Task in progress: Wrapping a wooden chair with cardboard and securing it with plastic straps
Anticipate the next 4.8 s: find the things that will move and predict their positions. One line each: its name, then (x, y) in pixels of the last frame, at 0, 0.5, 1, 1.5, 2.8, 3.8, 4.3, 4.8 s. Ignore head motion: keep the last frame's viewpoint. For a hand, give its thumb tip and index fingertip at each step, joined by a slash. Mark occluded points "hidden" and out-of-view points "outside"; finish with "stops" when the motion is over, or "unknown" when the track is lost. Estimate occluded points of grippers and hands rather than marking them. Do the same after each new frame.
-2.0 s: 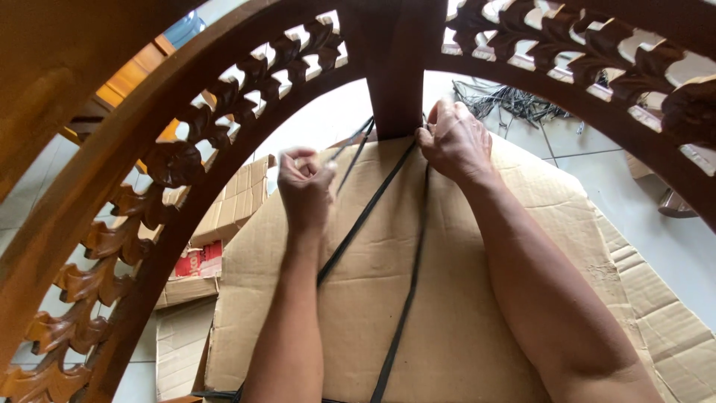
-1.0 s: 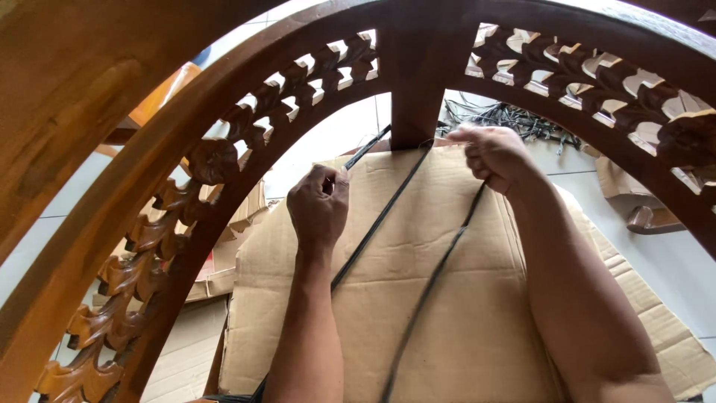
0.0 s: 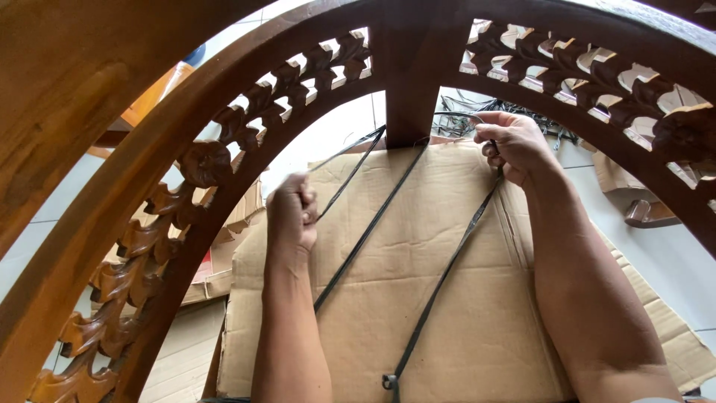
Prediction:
long black plastic strap: (386, 204) (389, 205) (384, 215) (360, 242) (438, 309) (447, 314) (454, 312) (477, 315)
left hand: (303, 171)/(298, 190) (274, 176)/(282, 179) (267, 212)/(264, 224) (294, 256)/(290, 273) (452, 371)/(445, 339) outside outside outside
right hand: (477, 126)/(475, 116) (517, 100)/(512, 104) (471, 115)/(474, 114) (385, 214)/(359, 198) outside outside outside outside

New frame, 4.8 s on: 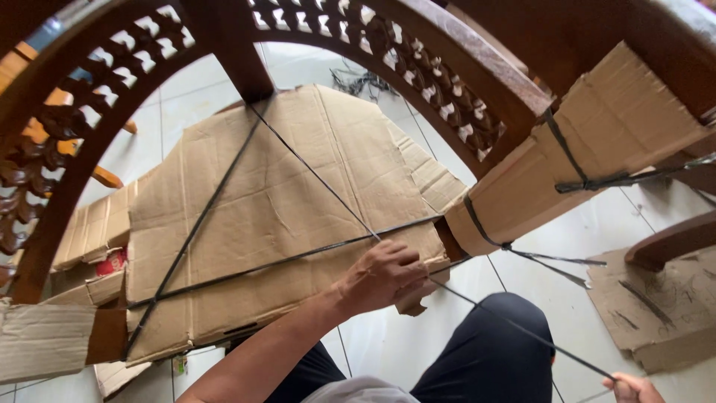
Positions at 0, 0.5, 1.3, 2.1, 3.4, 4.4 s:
long black plastic strap: (341, 201) (371, 185) (365, 181) (384, 192) (373, 181) (364, 181)
left hand: (431, 282)/(427, 273) (438, 258)/(439, 246) (433, 259)/(438, 247) (499, 267)/(512, 248) (496, 268)/(498, 269) (489, 263)/(493, 264)
right hand: (609, 384)/(599, 381) (632, 344)/(623, 351) (623, 311)/(612, 319) (625, 305)/(609, 310) (534, 201)/(527, 220) (520, 235)/(504, 234)

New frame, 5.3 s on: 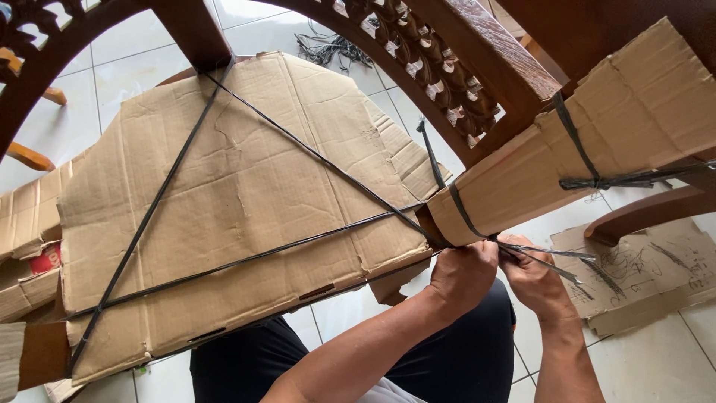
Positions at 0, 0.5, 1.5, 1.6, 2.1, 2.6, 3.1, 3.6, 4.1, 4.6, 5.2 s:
long black plastic strap: (341, 174) (342, 175) (369, 209) (360, 210) (304, 183) (279, 169) (247, 169) (180, 129) (174, 147) stops
left hand: (481, 257)/(482, 259) (492, 274)/(494, 258) (365, 176)/(364, 175) (351, 176)/(350, 177) (219, 181)/(226, 182) (220, 156)/(227, 170) (205, 166)/(203, 173) (155, 159)/(164, 180) (179, 162)/(162, 140) (172, 139)/(172, 141) (169, 139)/(179, 155)
right hand: (497, 253)/(485, 249) (517, 241)/(499, 233) (501, 232)/(494, 221) (500, 225)/(494, 214) (454, 269)/(457, 255) (351, 203)/(359, 193) (318, 187)/(306, 167) (218, 144)/(216, 146) (188, 148)/(190, 152) (193, 149)/(189, 151) (183, 150)/(178, 143)

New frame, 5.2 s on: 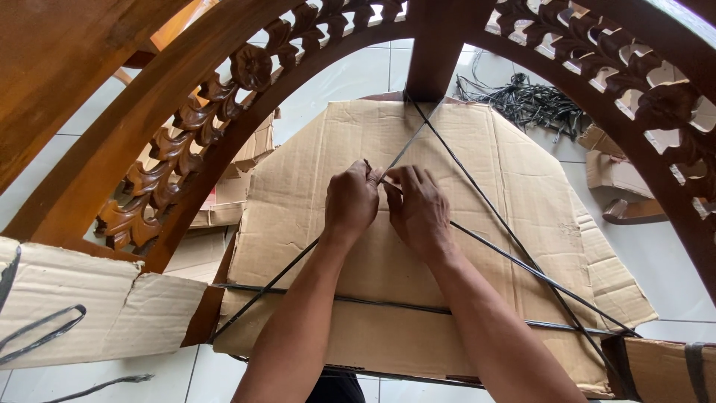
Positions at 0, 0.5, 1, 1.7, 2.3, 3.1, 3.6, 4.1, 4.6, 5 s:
long black plastic strap: (383, 177) (381, 188) (381, 197) (381, 203) (385, 215) (388, 225) (380, 219) (383, 216) stops
left hand: (378, 169)/(373, 184) (376, 182)/(374, 198) (366, 188)/(364, 205) (367, 200)/(368, 219) (376, 213)/(381, 209) (383, 210)/(384, 221) (379, 212)/(378, 213) (367, 227)/(377, 207) (374, 224)/(379, 217) (373, 219)/(374, 197)
right hand: (389, 186)/(389, 178) (392, 211)/(392, 197) (386, 209)/(384, 180) (373, 207)/(371, 198) (383, 224)/(380, 240) (397, 240)/(398, 254) (378, 191)/(374, 196) (376, 188)/(375, 200) (380, 192)/(375, 201) (405, 189)/(399, 181)

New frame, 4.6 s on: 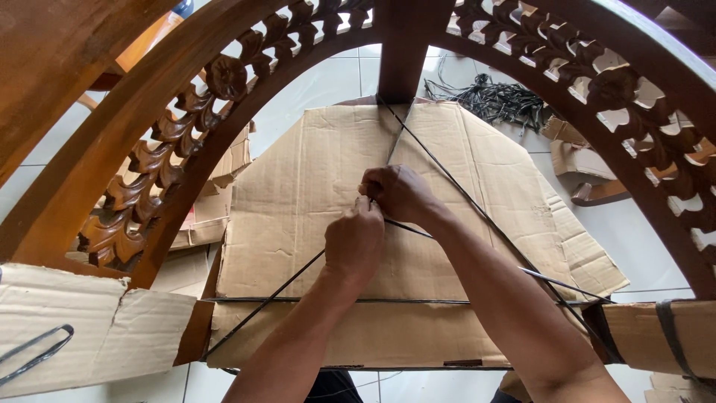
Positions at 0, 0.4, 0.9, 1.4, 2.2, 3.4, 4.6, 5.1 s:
long black plastic strap: (378, 213) (374, 210) (374, 221) (373, 214) (368, 215) (369, 207) (364, 223) (372, 210)
left hand: (365, 221)/(368, 213) (363, 215)/(363, 194) (368, 215)/(358, 193) (363, 212)/(362, 195) (362, 211)/(361, 193) (362, 211)/(365, 204) (360, 216)/(355, 237) (368, 221)/(368, 227)
right hand: (367, 188)/(364, 198) (392, 184)/(385, 177) (376, 235)/(386, 223) (380, 195)/(386, 197) (377, 216)/(381, 217) (365, 189)/(366, 192) (365, 236)/(373, 223) (376, 208)/(377, 212)

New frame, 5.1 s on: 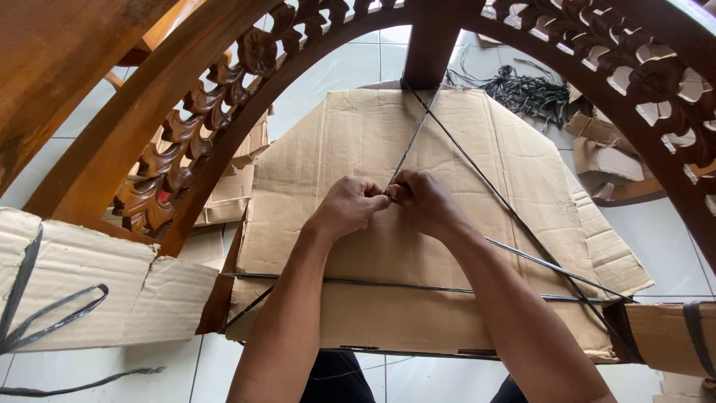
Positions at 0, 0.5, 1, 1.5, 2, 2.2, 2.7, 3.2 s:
long black plastic strap: (388, 194) (387, 200) (385, 205) (391, 212) stops
left hand: (384, 204)/(383, 210) (381, 201)/(379, 211) (378, 202)/(378, 209) (379, 204)/(387, 176) (371, 201)/(374, 168) (379, 209)/(370, 161) (395, 211)/(359, 170) (327, 313)/(302, 254)
right hand: (391, 192)/(392, 196) (394, 208)/(389, 194) (389, 209)/(386, 204) (391, 213)/(396, 193) (377, 238)/(393, 183) (419, 260)/(411, 214) (480, 304)/(488, 250) (457, 300)/(473, 253)

